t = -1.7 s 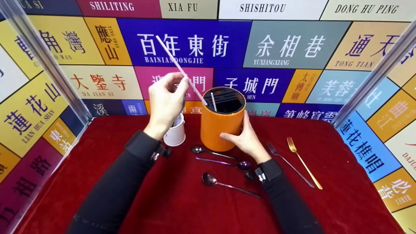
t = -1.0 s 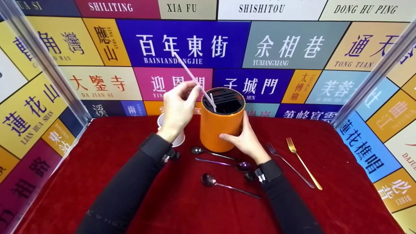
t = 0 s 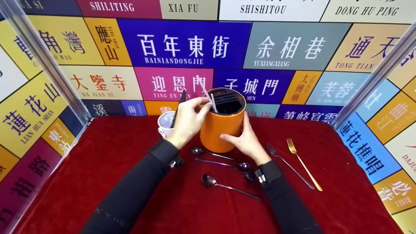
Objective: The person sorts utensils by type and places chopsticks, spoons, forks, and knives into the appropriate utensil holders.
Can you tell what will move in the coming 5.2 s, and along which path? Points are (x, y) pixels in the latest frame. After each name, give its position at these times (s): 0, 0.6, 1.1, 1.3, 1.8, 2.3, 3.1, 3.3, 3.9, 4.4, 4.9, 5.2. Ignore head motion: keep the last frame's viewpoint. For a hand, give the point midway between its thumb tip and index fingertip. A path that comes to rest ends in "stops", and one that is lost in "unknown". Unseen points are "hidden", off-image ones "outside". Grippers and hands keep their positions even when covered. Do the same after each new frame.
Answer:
left hand: (215, 99) (216, 103) (209, 105) (209, 107) (215, 111) (216, 115) stops
right hand: (236, 117) (235, 117) (235, 117) (235, 117) (235, 117) (235, 119) (237, 121) (237, 121) (240, 123) (259, 122) (288, 134) (300, 148)

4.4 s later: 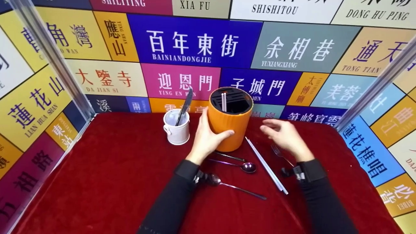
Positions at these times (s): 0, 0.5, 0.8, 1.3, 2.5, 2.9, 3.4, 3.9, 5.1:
gold fork: (308, 166) (308, 166) (308, 166) (307, 165) (306, 164) (309, 150) (296, 109) (280, 83) (250, 94)
right hand: (265, 122) (293, 135) (305, 149) (306, 157) (305, 155) (306, 137) (301, 95) (288, 73) (251, 94)

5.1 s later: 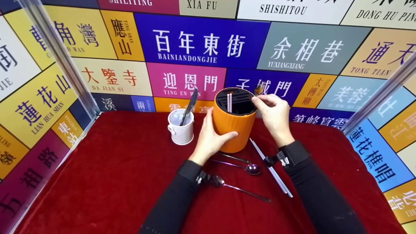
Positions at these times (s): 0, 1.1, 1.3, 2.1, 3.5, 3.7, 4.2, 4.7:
long dark iridescent spoon: (240, 190) (240, 190) (240, 190) (240, 190) (240, 189) (240, 189) (243, 187) (248, 181)
right hand: (257, 95) (261, 101) (264, 102) (272, 108) (239, 183) (239, 184) (242, 183) (247, 176)

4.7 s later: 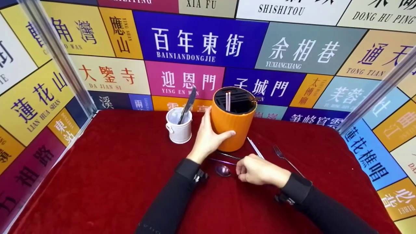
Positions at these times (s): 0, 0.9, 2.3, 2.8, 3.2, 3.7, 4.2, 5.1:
long dark iridescent spoon: (246, 179) (270, 144) (259, 79) (255, 79) (252, 85) (249, 91) (248, 92) (243, 94)
right hand: (244, 174) (261, 135) (266, 66) (262, 67) (259, 73) (255, 81) (252, 88) (256, 90)

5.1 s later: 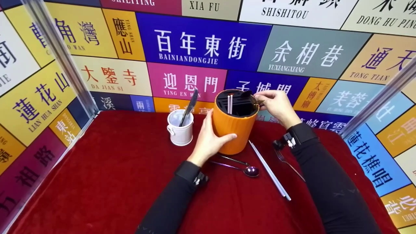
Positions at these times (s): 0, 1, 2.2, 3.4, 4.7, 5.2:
long purple spoon: (232, 167) (232, 167) (232, 167) (231, 171) (244, 177) (243, 177)
right hand: (259, 93) (259, 132) (240, 161) (243, 169) (252, 167) (254, 167)

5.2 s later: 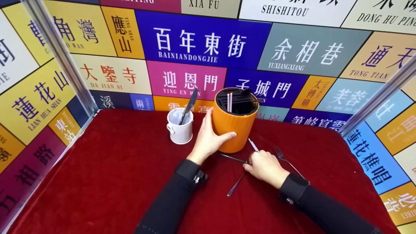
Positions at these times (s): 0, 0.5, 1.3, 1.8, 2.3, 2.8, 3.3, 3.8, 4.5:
long purple spoon: (243, 175) (249, 177) (256, 174) (263, 158) (268, 130) (260, 92) (246, 78) (241, 85) (236, 92)
right hand: (254, 165) (256, 166) (258, 166) (263, 147) (268, 118) (263, 83) (253, 66) (247, 71) (239, 77)

